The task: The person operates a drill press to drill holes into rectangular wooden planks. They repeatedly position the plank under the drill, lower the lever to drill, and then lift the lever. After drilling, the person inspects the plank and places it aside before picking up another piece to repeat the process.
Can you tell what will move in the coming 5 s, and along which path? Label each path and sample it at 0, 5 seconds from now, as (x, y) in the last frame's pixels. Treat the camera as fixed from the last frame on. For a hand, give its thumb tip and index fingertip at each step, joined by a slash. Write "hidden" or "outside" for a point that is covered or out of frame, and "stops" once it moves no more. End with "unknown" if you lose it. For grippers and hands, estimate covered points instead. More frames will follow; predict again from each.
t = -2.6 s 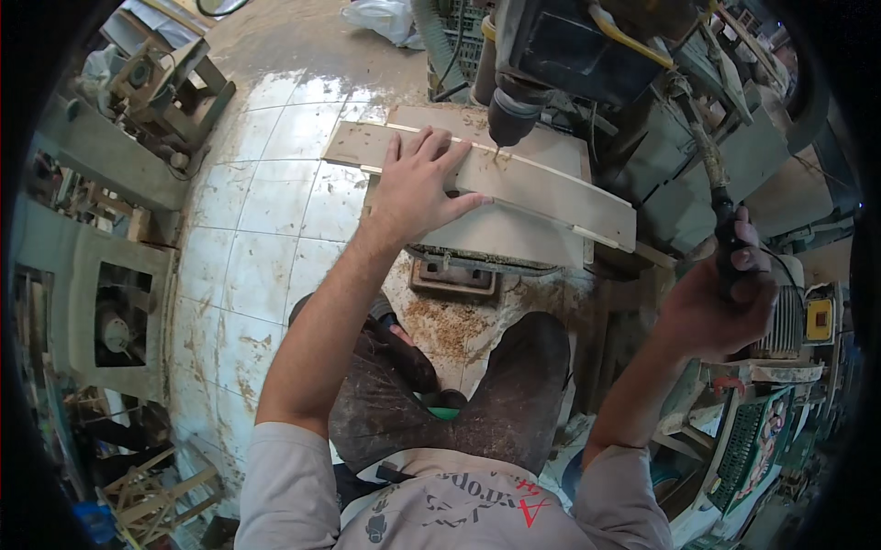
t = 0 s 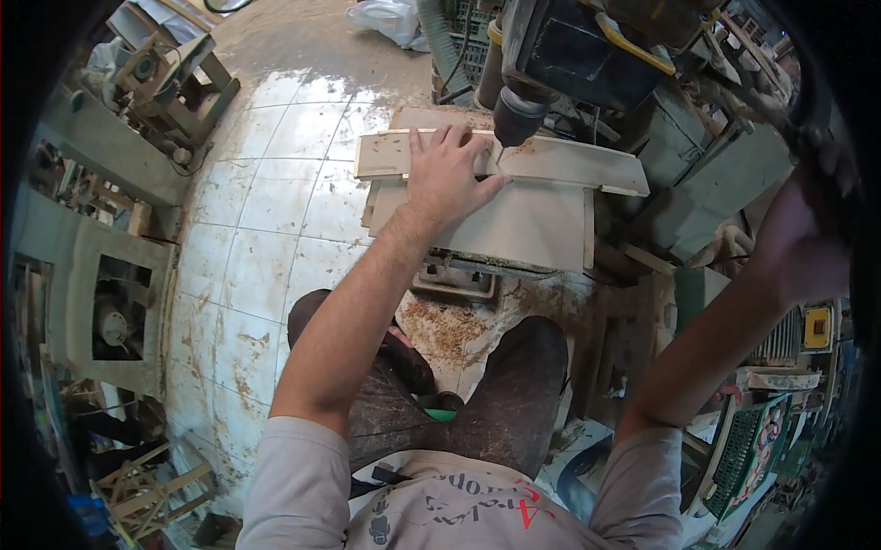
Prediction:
wooden jig with edge strips: (507, 168) (365, 240)
curved wooden plank: (507, 158) (361, 233)
left hand: (502, 180)/(482, 144) (439, 215)/(440, 179)

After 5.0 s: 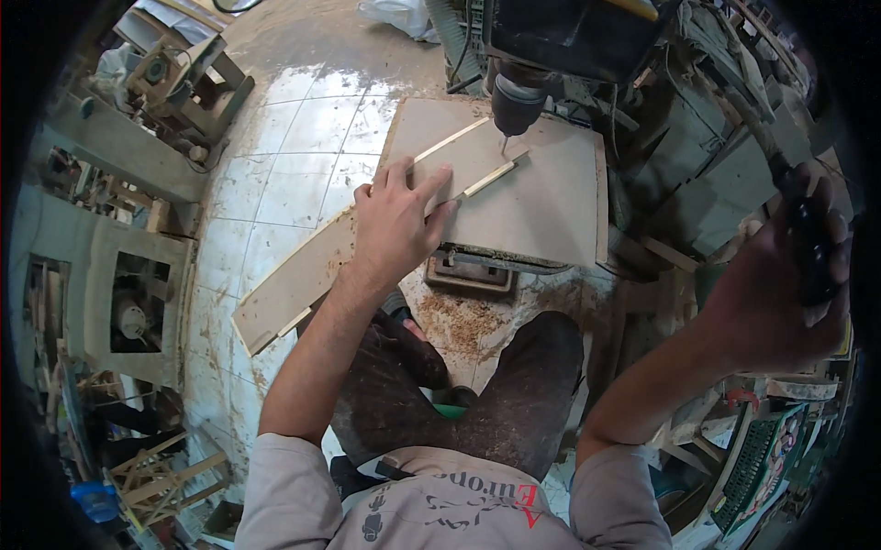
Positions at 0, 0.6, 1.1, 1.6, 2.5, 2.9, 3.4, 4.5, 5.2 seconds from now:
wooden jig with edge strips: (369, 234) (373, 233) (364, 235) (594, 258) (473, 411) (462, 410) (450, 460) (289, 365) (306, 395)
curved wooden plank: (365, 227) (368, 227) (358, 229) (609, 243) (485, 402) (474, 403) (464, 463) (690, 426) (603, 407)
left hand: (445, 207)/(445, 171) (451, 206)/(449, 169) (449, 206)/(445, 176) (536, 319)/(554, 248) (492, 406)/(510, 332) (486, 400)/(499, 331) (548, 467)/(564, 282) (145, 323)/(149, 197) (155, 364)/(148, 202)
right hand: (838, 290)/(829, 259) (857, 285)/(842, 244) (770, 66)/(784, 53) (699, 262)/(711, 201) (660, 339)/(674, 248) (648, 347)/(664, 246) (630, 380)/(666, 284) (732, 489)/(757, 466) (596, 459)/(608, 459)

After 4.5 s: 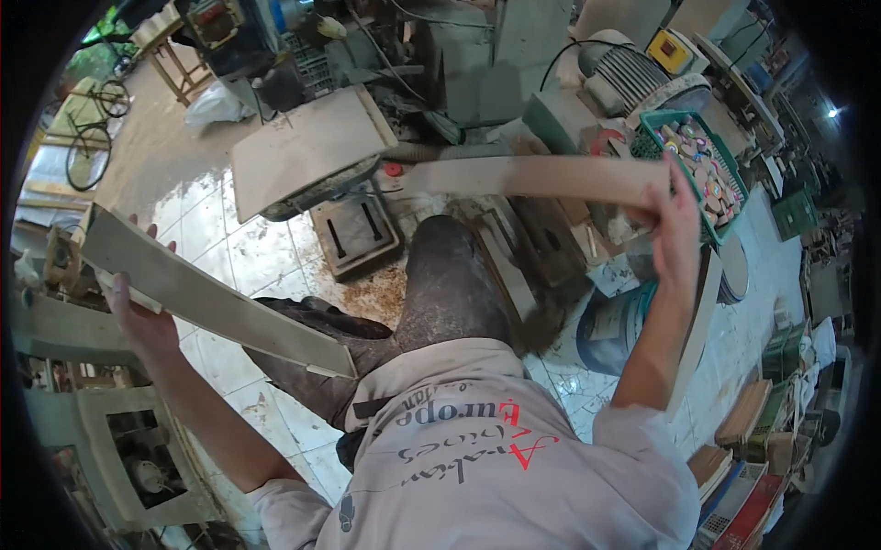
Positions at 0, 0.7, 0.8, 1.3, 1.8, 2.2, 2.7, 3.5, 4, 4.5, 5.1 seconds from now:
wooden jig with edge strips: (209, 302) (219, 304) (218, 299) (220, 297) (219, 298) (221, 294) stops
curved wooden plank: (548, 177) (530, 265) (529, 269) (522, 273) (519, 272) (514, 274) (503, 266) stops
left hand: (116, 272)/(108, 232) (122, 256)/(113, 210) (123, 253)/(112, 209) (127, 247)/(116, 203) (128, 246)/(117, 202) (127, 242)/(120, 197) (121, 239)/(123, 195) (121, 234)/(128, 195) unknown
right hand: (646, 183)/(656, 154) (564, 309)/(578, 303) (558, 314)/(571, 310) (548, 329)/(563, 323) (547, 331)/(559, 323) (543, 335)/(555, 325) (525, 329)/(545, 314) (522, 325)/(525, 322) (520, 324)/(528, 316) (523, 328)/(541, 305) (523, 327)/(541, 307)

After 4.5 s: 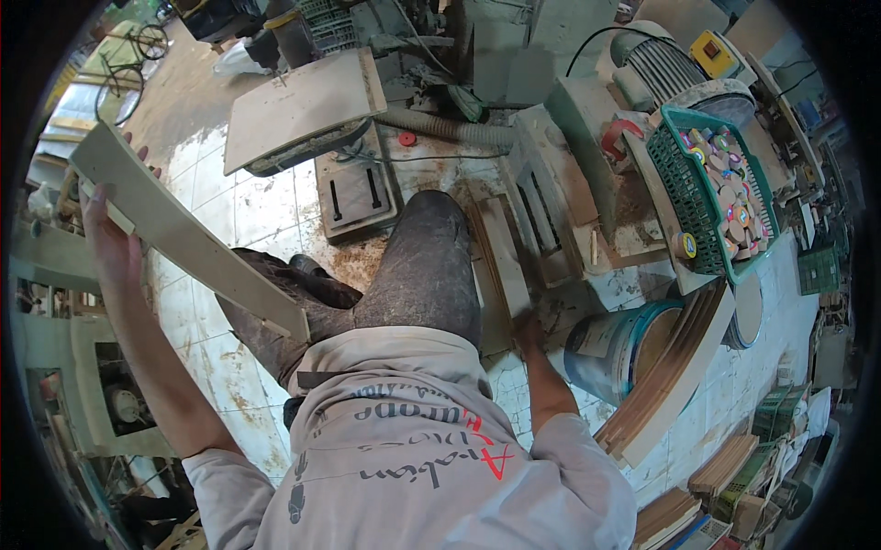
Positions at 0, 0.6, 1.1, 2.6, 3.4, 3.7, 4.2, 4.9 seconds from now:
wooden jig with edge strips: (184, 241) (186, 240) (181, 254) (179, 211) (189, 165) (185, 165) stops
curved wooden plank: (688, 379) (688, 379) (688, 379) (696, 262) (187, 140) (188, 142) (183, 143) (176, 147)
left hand: (97, 183)/(111, 146) (99, 181)/(113, 144) (117, 220)/(106, 199) (145, 230)/(186, 179) (162, 193)/(231, 131) (170, 193)/(239, 131) (172, 188)/(241, 127) (154, 157)/(213, 107)
right hand: (513, 325)/(537, 306) (512, 325)/(536, 308) (510, 320)/(528, 300) (702, 304)/(665, 264) (227, 225)/(217, 146) (218, 221)/(210, 144) (211, 216)/(203, 145) (198, 181)/(194, 119)

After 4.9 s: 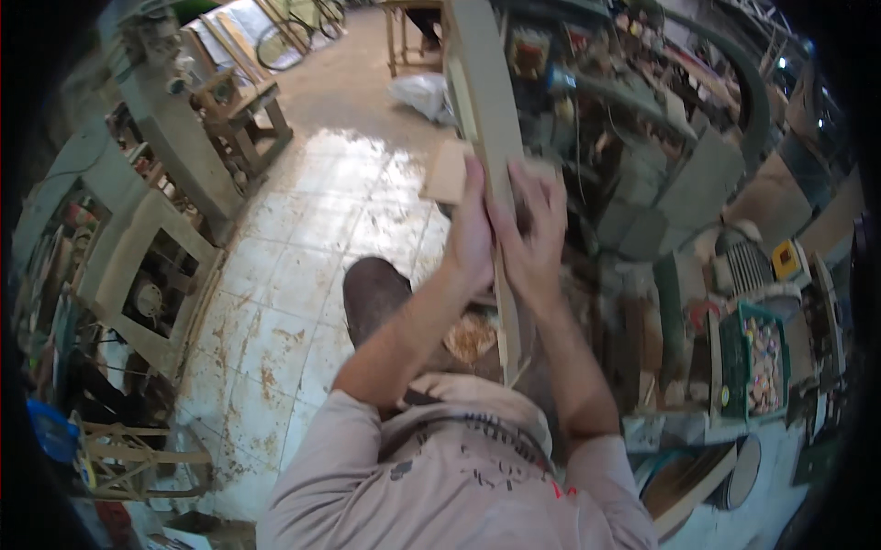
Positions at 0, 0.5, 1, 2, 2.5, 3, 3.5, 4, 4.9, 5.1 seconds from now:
wooden jig with edge strips: (485, 186) (485, 216) (485, 222) (486, 233) (478, 234) (480, 201) (536, 196) (564, 233) (517, 240) (514, 249)
curved wooden plank: (504, 179) (498, 211) (498, 217) (497, 228) (486, 229) (496, 195) (545, 200) (568, 238) (495, 233) (484, 241)
left hand: (460, 161)/(524, 170) (450, 132)/(498, 131) (451, 138)/(498, 140) (458, 149)/(496, 156) (444, 146)/(482, 156) (477, 171)/(503, 173) (521, 254)/(524, 220) (537, 288)/(542, 249) (494, 261)/(502, 239) (477, 268)/(497, 243)
right hand: (491, 210)/(515, 168) (476, 185)/(501, 144) (477, 192)/(499, 156) unknown

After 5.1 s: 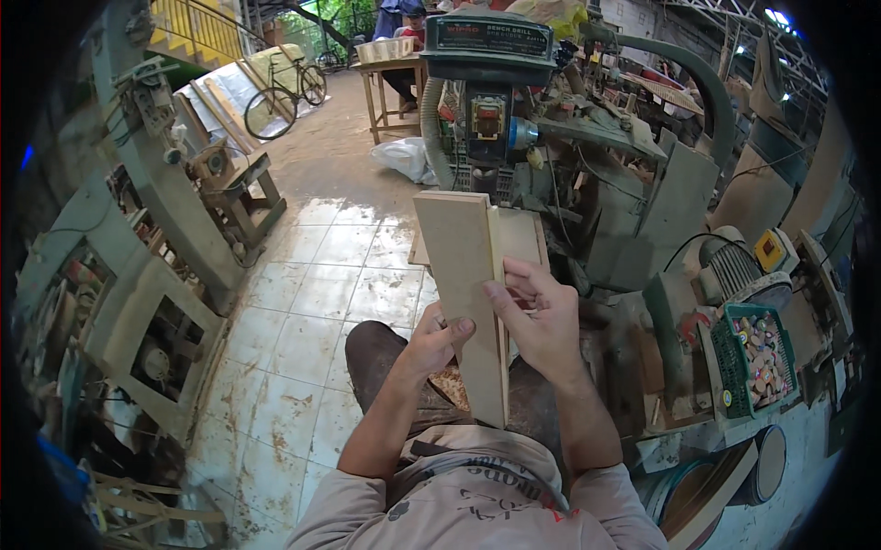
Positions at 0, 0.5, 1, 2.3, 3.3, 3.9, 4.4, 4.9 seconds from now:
wooden jig with edge strips: (493, 302) (490, 309) (507, 307) (503, 312) (487, 317) (492, 317) (512, 303) (490, 281)
curved wooden plank: (467, 298) (465, 304) (482, 303) (476, 313) (465, 318) (470, 317) (488, 302) (471, 280)
left hand: (462, 323)/(480, 299) (462, 329)/(485, 299) (511, 331)/(461, 260) (485, 285)/(410, 196) (468, 254)/(477, 221) (477, 237)/(478, 206) (488, 275)/(462, 219) (472, 294)/(478, 274)
right hand: (491, 291)/(494, 261) (484, 303)/(488, 277) (502, 295)/(508, 279) (502, 310)/(506, 295) (487, 307)/(489, 297) (487, 316)/(489, 298) (511, 290)/(508, 277) (498, 325)/(500, 307)

